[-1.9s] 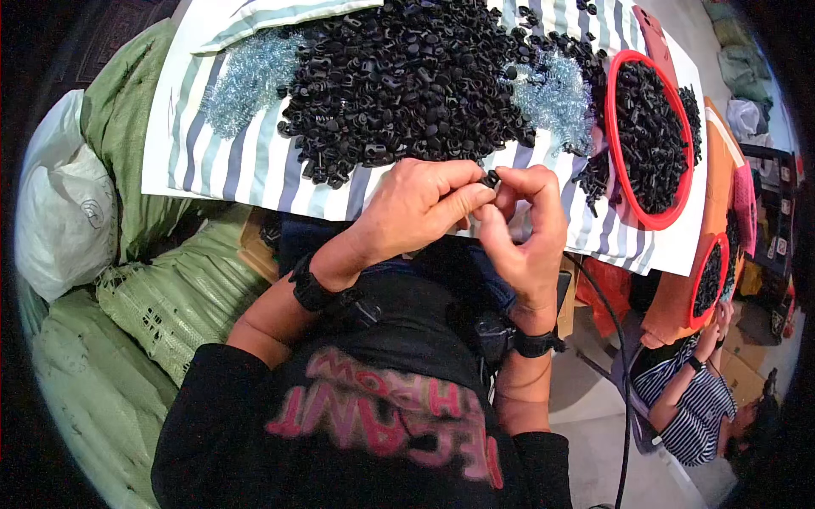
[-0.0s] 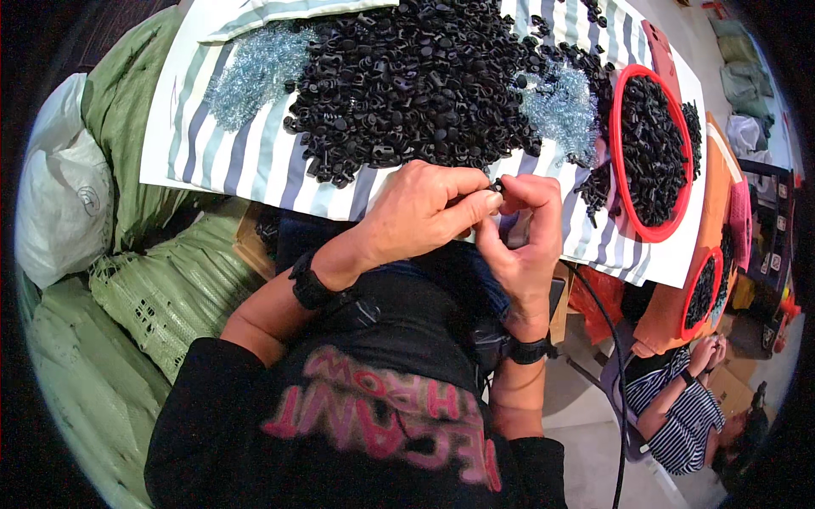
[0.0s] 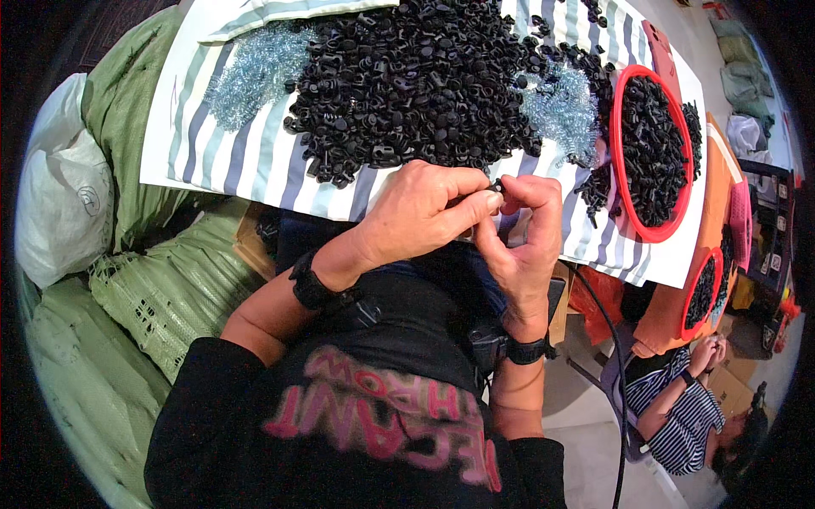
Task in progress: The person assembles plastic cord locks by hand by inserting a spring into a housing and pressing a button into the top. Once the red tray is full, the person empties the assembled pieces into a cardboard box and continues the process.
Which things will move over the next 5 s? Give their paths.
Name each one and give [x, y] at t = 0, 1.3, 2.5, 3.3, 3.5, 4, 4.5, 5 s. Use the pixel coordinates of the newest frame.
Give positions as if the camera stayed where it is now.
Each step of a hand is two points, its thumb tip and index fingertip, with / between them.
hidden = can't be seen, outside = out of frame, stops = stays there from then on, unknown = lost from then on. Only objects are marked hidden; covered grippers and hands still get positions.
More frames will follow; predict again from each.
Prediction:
black cord lock housing: hidden hidden hidden [515, 218] [492, 233] [473, 184] [488, 200] [493, 199]
left hand: [489, 197]/[474, 209] [477, 189]/[469, 195] [481, 268]/[436, 256] [483, 184]/[478, 236] [489, 219]/[476, 242] [475, 195]/[479, 196] [485, 212]/[493, 203] [487, 213]/[492, 202]
right hand: [483, 206]/[503, 179] [469, 193]/[501, 173] [422, 162]/[420, 146] [515, 228]/[525, 210] [488, 243]/[494, 222] [508, 162]/[517, 156] [556, 175]/[567, 166] [552, 168]/[563, 167]

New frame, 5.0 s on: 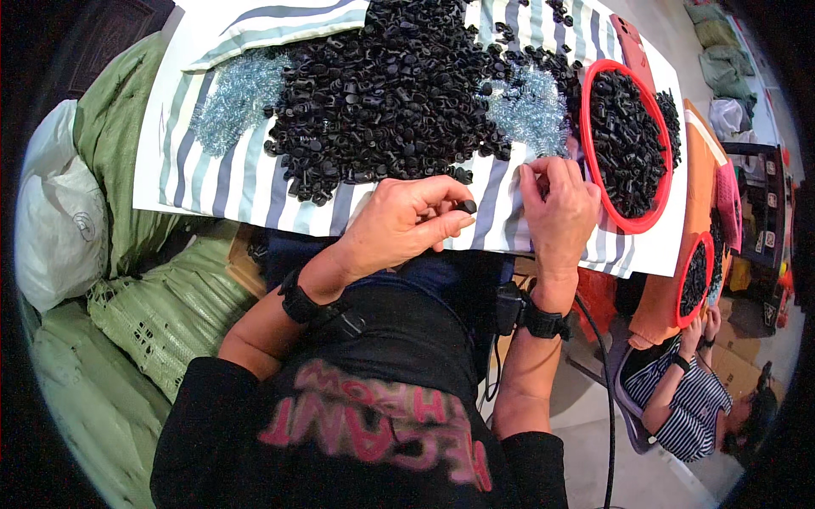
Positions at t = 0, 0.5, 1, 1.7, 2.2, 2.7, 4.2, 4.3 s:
black cord lock housing: [466, 206] [465, 208] [467, 211] [458, 205] [452, 201] [452, 213] [449, 188] [451, 190]
small metal spring: hidden [496, 196] [475, 214] [483, 199] hidden hidden [452, 188] [454, 190]
left hand: [462, 220]/[466, 209] [464, 221]/[466, 211] [465, 219]/[466, 212] [445, 196]/[456, 178] [457, 213]/[468, 197] [457, 224]/[467, 206] [451, 202]/[464, 190] [452, 204]/[464, 192]
right hand: [525, 171]/[536, 168] [492, 199]/[502, 198] [478, 222]/[471, 195] [495, 212]/[497, 199] [479, 211]/[487, 203] [468, 217]/[474, 208] [479, 180]/[487, 169] [478, 181]/[487, 170]

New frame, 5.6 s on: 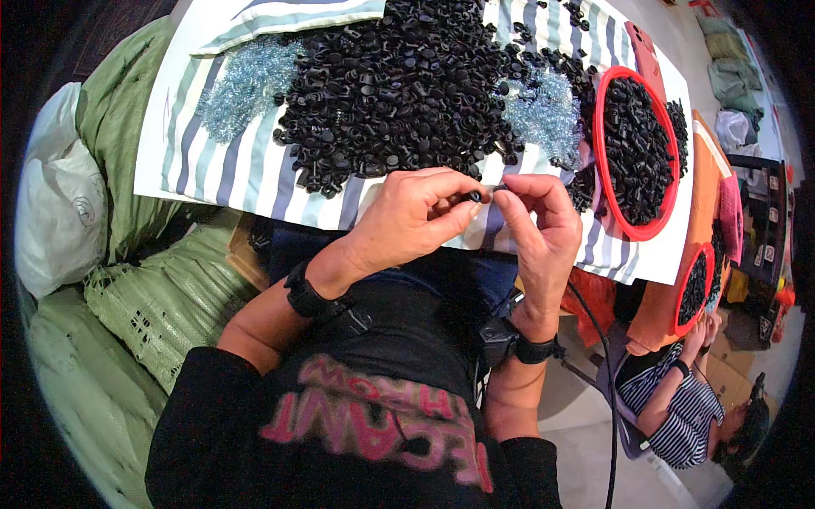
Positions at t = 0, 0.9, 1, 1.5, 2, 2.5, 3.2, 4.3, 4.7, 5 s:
black cord lock button: [499, 188] [481, 191] [481, 189] hidden hidden hidden hidden hidden hidden hidden
left hand: [470, 208]/[478, 195] [473, 203]/[470, 198] [473, 203]/[469, 199] [468, 195]/[470, 194] [474, 198]/[473, 203] [460, 179]/[469, 164] [451, 176]/[458, 203] [477, 212]/[456, 225] [476, 225]/[441, 238] [462, 212]/[427, 244]
right hand: [495, 194]/[505, 182] [464, 214]/[482, 177] [465, 210]/[485, 174] [458, 206]/[480, 180] [628, 139]/[652, 129] [486, 155]/[494, 134] [496, 173]/[505, 154] [475, 146]/[480, 126] [438, 121]/[443, 102] [397, 107]/[402, 92]

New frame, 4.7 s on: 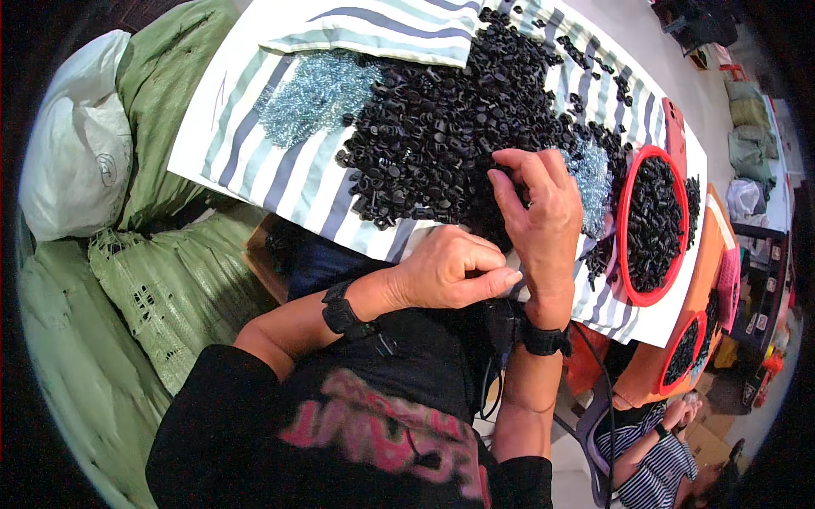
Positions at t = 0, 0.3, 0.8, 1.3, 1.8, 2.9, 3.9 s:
small metal spring: hidden hidden hidden hidden hidden [570, 237] [526, 252]
left hand: [512, 278]/[477, 283] [504, 266]/[464, 287] [482, 234]/[470, 281] [496, 247]/[494, 252] [495, 270]/[500, 256] [503, 265]/[510, 256] [503, 261]/[513, 246]
right hand: [494, 177]/[504, 161] [461, 156]/[469, 143] [483, 180]/[494, 167] [503, 261]/[514, 244] [516, 278]/[523, 261] [566, 246]/[573, 242] [523, 257]/[535, 256]

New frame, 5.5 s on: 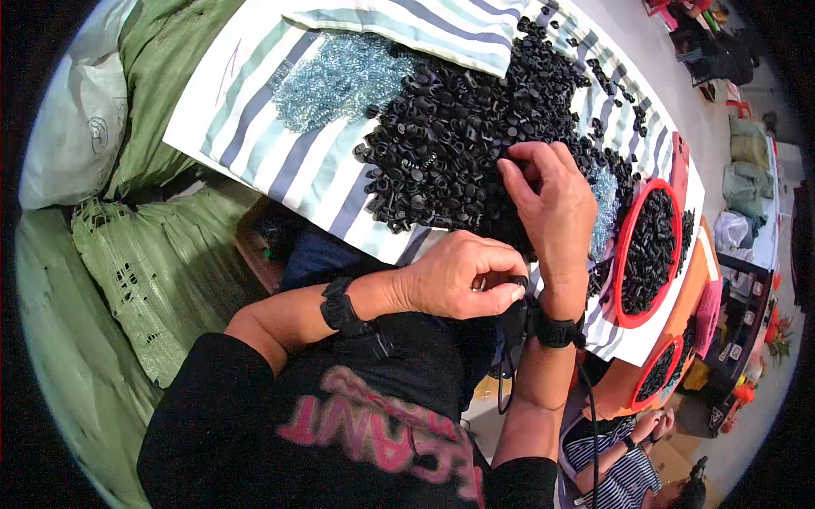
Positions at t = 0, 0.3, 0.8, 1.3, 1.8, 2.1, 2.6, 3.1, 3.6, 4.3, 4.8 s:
black cord lock housing: [518, 281] [519, 278] [517, 273] [517, 270] [507, 261] [507, 260] [511, 266] [517, 268] [520, 266] [519, 259] [521, 258]
black cord lock button: hidden hidden hidden hidden hidden hidden [543, 255] [540, 266] [531, 263] [527, 260] [528, 257]
left hand: [513, 293]/[513, 288] [513, 292]/[515, 280] [514, 285]/[515, 277] [514, 280]/[515, 278] [503, 269]/[504, 269] [502, 274]/[507, 267] [509, 276]/[508, 271] [513, 279]/[517, 267] [513, 276]/[515, 263] [510, 268]/[504, 266] [515, 265]/[508, 262]
right hand: [509, 164]/[520, 159] [535, 177]/[541, 176] [507, 164]/[518, 158] [560, 216]/[568, 207] [505, 264]/[517, 259] [543, 264]/[553, 259] [533, 261]/[547, 256] [542, 269]/[546, 260] [528, 268]/[537, 260] [504, 271]/[535, 256] [505, 270]/[534, 256]

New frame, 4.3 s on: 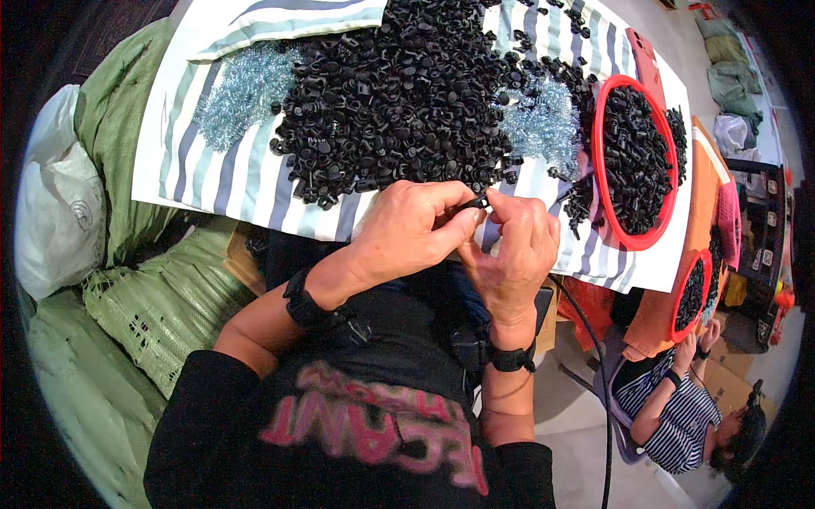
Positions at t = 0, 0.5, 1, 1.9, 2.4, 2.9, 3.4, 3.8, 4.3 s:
round red plastic tray: [634, 162] [634, 162] [634, 162] [634, 162] [634, 162] [636, 161] [635, 152] [650, 155] [532, 163]
black cord lock housing: [476, 202] [479, 200] [498, 206] hidden hidden hidden hidden hidden hidden
left hand: [468, 215]/[465, 215] [474, 210]/[467, 209] [490, 220]/[474, 219] [457, 210]/[460, 218] [435, 211]/[440, 223] [403, 256]/[410, 263] [393, 294]/[393, 290] [403, 318]/[400, 311] [420, 345]/[415, 330]
right hand: [465, 220]/[489, 193] [468, 219]/[489, 194] [486, 214]/[502, 199] [644, 164]/[671, 163] [641, 242]/[657, 237] [664, 240]/[653, 242] [658, 219]/[645, 211] [674, 245]/[666, 234] [615, 288]/[603, 253]

